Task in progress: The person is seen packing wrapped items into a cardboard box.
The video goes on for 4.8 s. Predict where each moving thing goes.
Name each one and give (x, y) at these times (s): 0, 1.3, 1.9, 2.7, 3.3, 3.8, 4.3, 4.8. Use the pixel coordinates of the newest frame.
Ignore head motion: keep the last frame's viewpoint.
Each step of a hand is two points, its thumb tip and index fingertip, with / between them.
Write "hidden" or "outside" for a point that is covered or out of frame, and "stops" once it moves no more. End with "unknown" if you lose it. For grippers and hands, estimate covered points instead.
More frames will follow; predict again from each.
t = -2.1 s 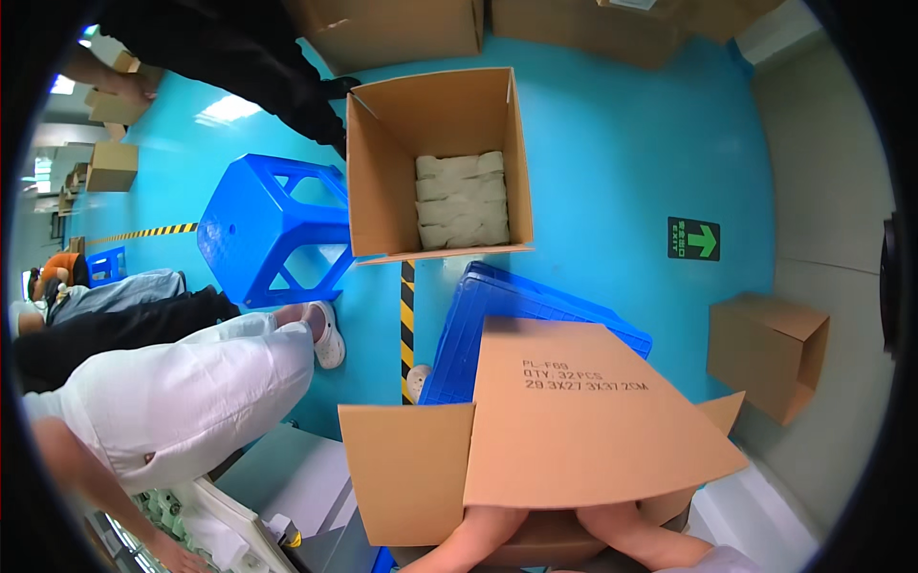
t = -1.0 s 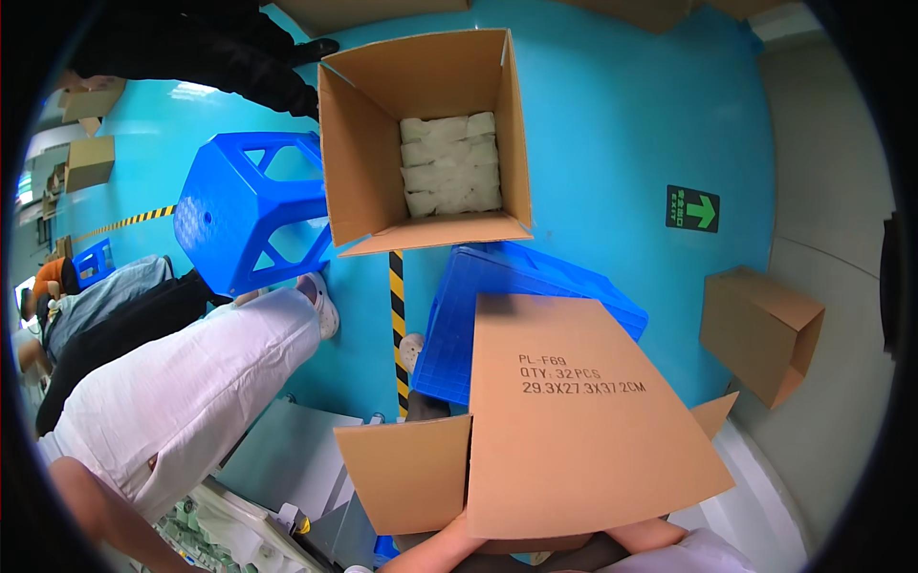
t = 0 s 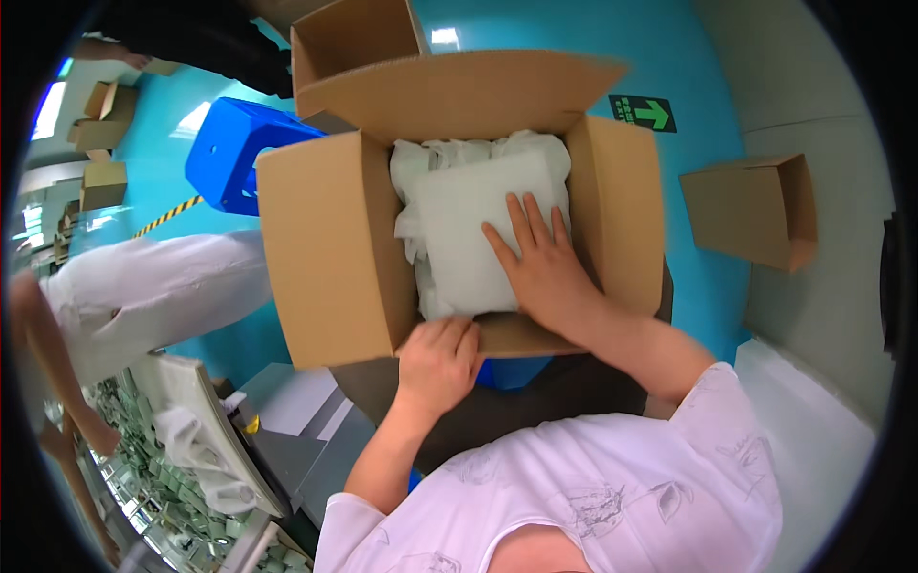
open cardboard box: (466, 215) (470, 192) (470, 192) (471, 210) stops
white wrapped item: hidden (225, 486) (225, 486) (225, 486) (225, 486) (215, 462) (255, 523) (445, 351)
left hand: (481, 354)/(476, 329) (514, 342)/(467, 254) (513, 344)/(470, 248) (510, 334)/(477, 297) (475, 395)/(454, 391) (225, 444)/(235, 463) (257, 522)/(254, 506) (476, 395)/(473, 370)
right hand: (520, 285)/(492, 222) (492, 259)/(487, 206) (501, 255)/(490, 206) (495, 255)/(488, 196) (494, 303)/(482, 284) (490, 313)/(490, 308) (488, 337)/(488, 336) (472, 406)/(463, 383)

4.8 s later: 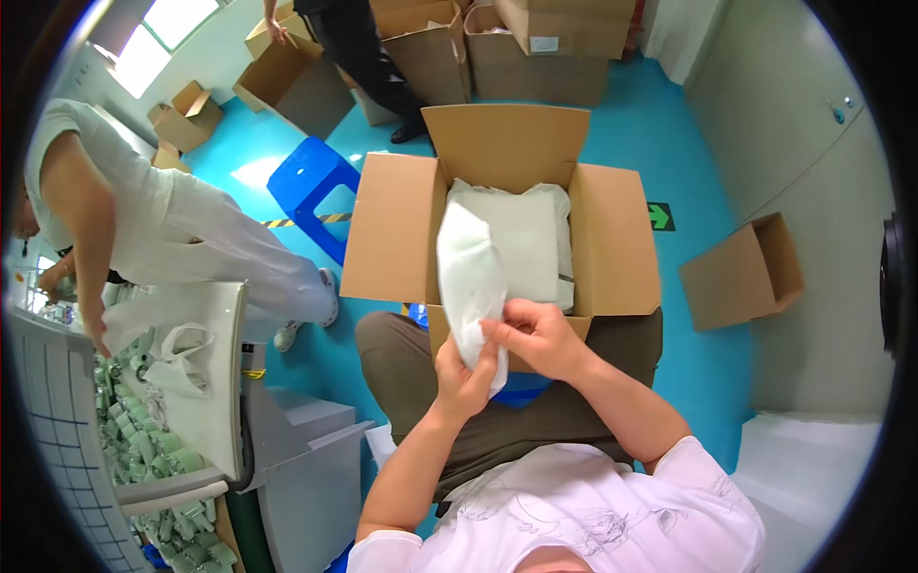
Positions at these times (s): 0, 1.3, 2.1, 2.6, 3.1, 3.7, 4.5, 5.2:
white wrapped item: (472, 286) (470, 199) (459, 199) (452, 207) stops
white wrapped item: (175, 375) (175, 375) (175, 375) (175, 375) (179, 378) (183, 381) (379, 390) (520, 208)
left hand: (489, 340)/(489, 322) (548, 319)/(513, 284) (544, 323)/(508, 284) (536, 319)/(501, 276) (281, 364)/(282, 368) (183, 390)/(187, 407) (362, 397)/(378, 385) (480, 257)/(477, 256)
right hand: (486, 329)/(480, 326) (461, 214)/(480, 214) (457, 222)/(480, 215) (512, 271)/(516, 254) (529, 258)/(526, 250) unknown

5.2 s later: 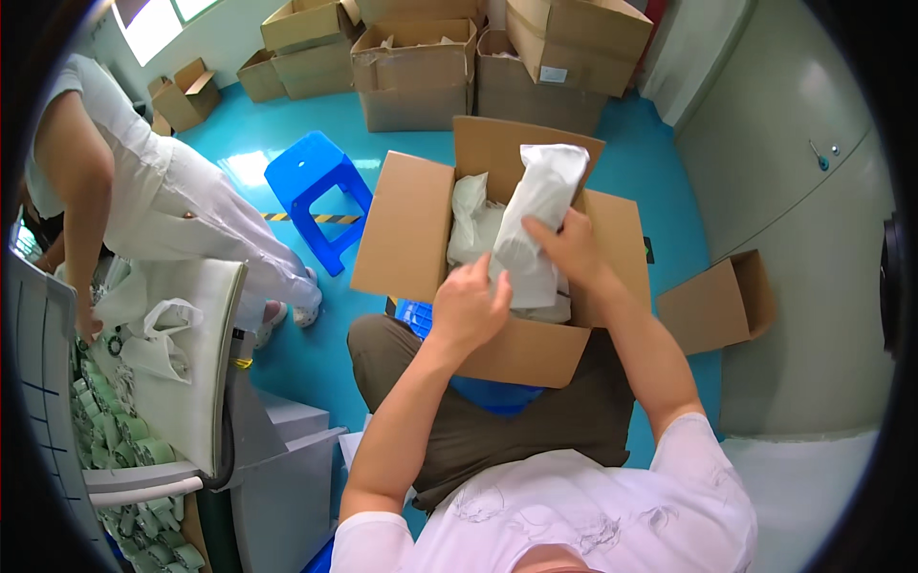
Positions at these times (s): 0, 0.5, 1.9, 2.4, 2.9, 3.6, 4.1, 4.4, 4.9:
white wrapped item: (535, 222) (514, 212) (498, 225) stops
white wrapped item: hidden hidden hidden hidden hidden hidden (161, 370) (161, 370) (148, 393)
left hand: (497, 263)/(487, 263) (525, 287)/(483, 259) unknown
right hand: (528, 220)/(533, 210) (511, 207)/(512, 217) (488, 222)/(504, 227) (486, 219)/(503, 214) (523, 235)/(542, 239) (516, 341)/(524, 331) (521, 334)/(526, 320) (525, 337)/(529, 322) (512, 341)/(518, 328)

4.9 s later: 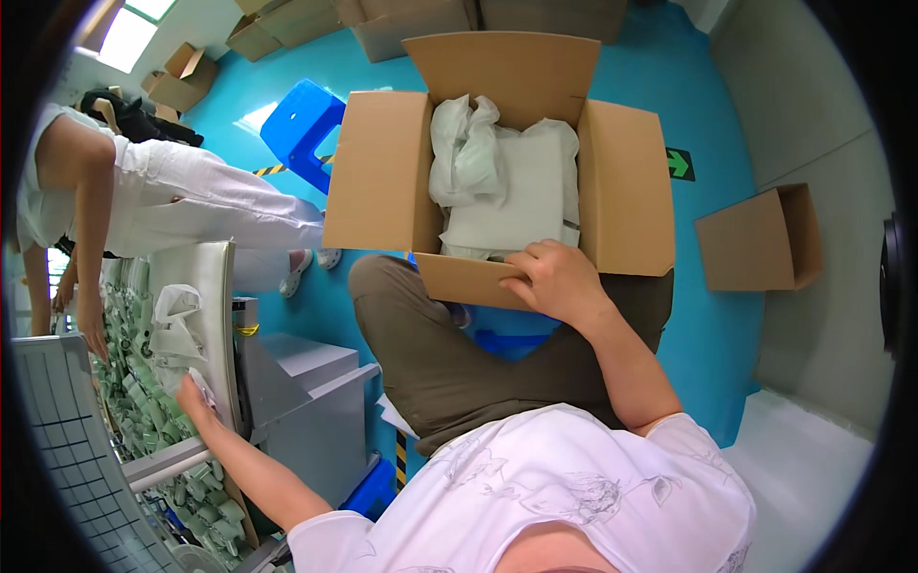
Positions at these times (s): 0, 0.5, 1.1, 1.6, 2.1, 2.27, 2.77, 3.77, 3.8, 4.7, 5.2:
white wrapped item: (184, 372) (316, 317) (551, 245) (533, 190) (531, 128) (525, 131) (510, 151) stops
white wrapped item: hidden hidden hidden hidden (181, 330) (181, 330) (181, 330) (360, 285) (397, 272) (567, 137) (547, 151)
left hand: (185, 370)/(194, 376) (322, 369)/(315, 328) (542, 264)/(565, 250) (533, 238)/(548, 220) (535, 286)/(541, 262) (525, 287)/(532, 265) (206, 322)/(207, 325) (343, 335)/(344, 314) (389, 320)/(383, 297) (493, 192)/(536, 210) (536, 257)/(523, 257)
right hand: (511, 283)/(518, 268) (488, 282)/(492, 258) (561, 231)/(536, 253) (530, 189)/(544, 207) (517, 141)/(540, 154) (514, 137)/(536, 155) (553, 259)/(557, 254) (486, 284)/(486, 268) (480, 284)/(480, 269) (535, 173)/(556, 146) (532, 147)/(535, 149)

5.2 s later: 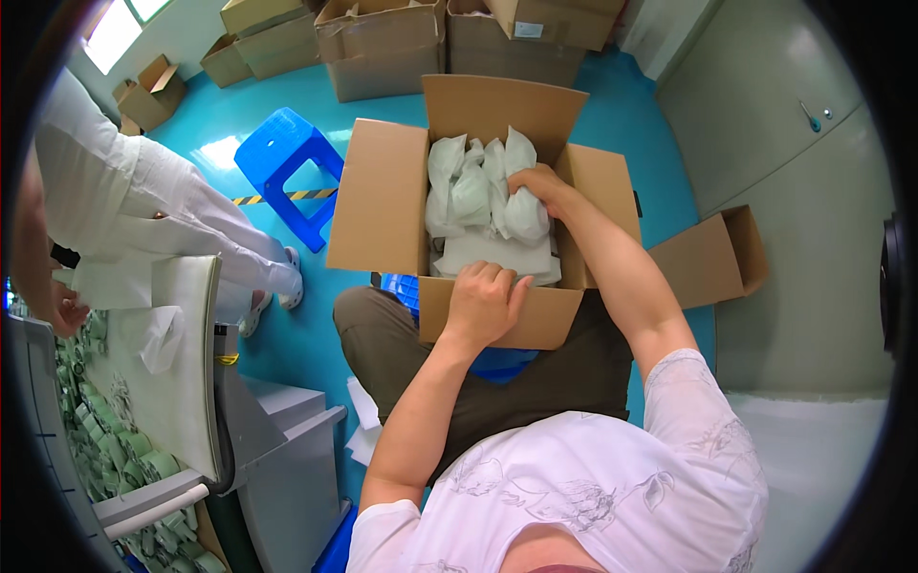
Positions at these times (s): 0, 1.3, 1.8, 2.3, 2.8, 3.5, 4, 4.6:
white wrapped item: hidden hidden hidden hidden (146, 385) (139, 408) (450, 296) (585, 235)
left hand: (526, 281)/(513, 282) (520, 288)/(509, 285) (521, 287)/(508, 284) (518, 297)/(512, 285) (315, 325)/(315, 325) (142, 398)/(148, 410) (436, 363)/(416, 334) (592, 291)/(579, 261)
right hand: (509, 186)/(510, 188) (520, 236)/(537, 202) (522, 235)/(526, 200) (537, 297)/(543, 270) (532, 298)/(535, 279) (523, 310)/(527, 284) (484, 332)/(489, 307) (571, 265)/(580, 278)

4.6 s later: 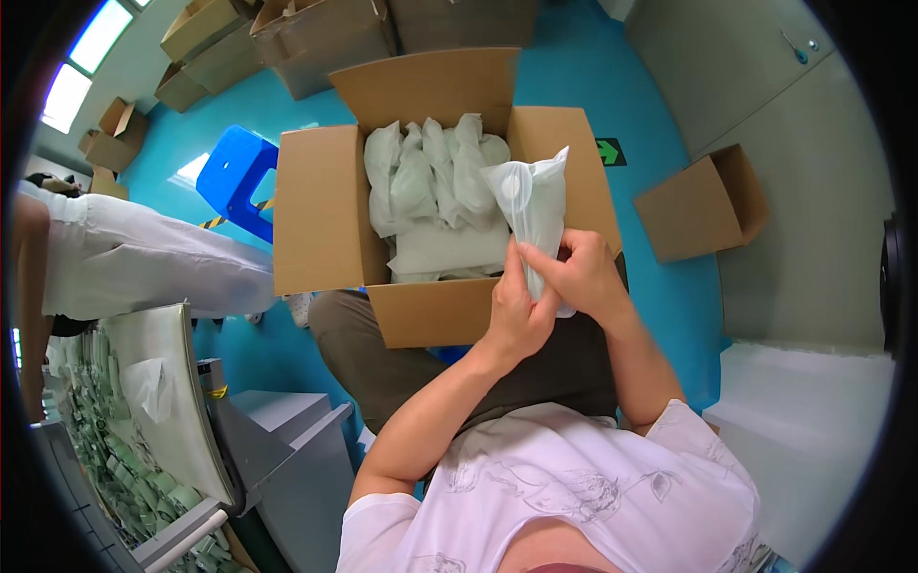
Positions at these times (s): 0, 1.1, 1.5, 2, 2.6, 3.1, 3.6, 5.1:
open cardboard box: (442, 198) (442, 198) (441, 187) (424, 220) (424, 218) (413, 236) (428, 231) (264, 131)
white wrapped item: (534, 218) (499, 136) (501, 154) (501, 154) (501, 154) (501, 154) hidden hidden
blue plastic stool: hidden hidden (500, 345) (521, 343) (586, 397) (655, 334) (655, 334) hidden
left hand: (556, 275)/(539, 242) (545, 270)/(506, 226) (513, 295)/(506, 258) (497, 314)/(498, 293) (517, 315)/(521, 249) (521, 299)/(498, 262) (564, 289)/(530, 271) (238, 126)/(250, 130)
right hand: (528, 250)/(544, 259) (506, 165)/(511, 165) (562, 269)/(559, 215) (554, 340)/(557, 317) (550, 405)/(544, 401) (745, 427)/(746, 437) (733, 221)/(730, 230) (313, 35)/(321, 33)

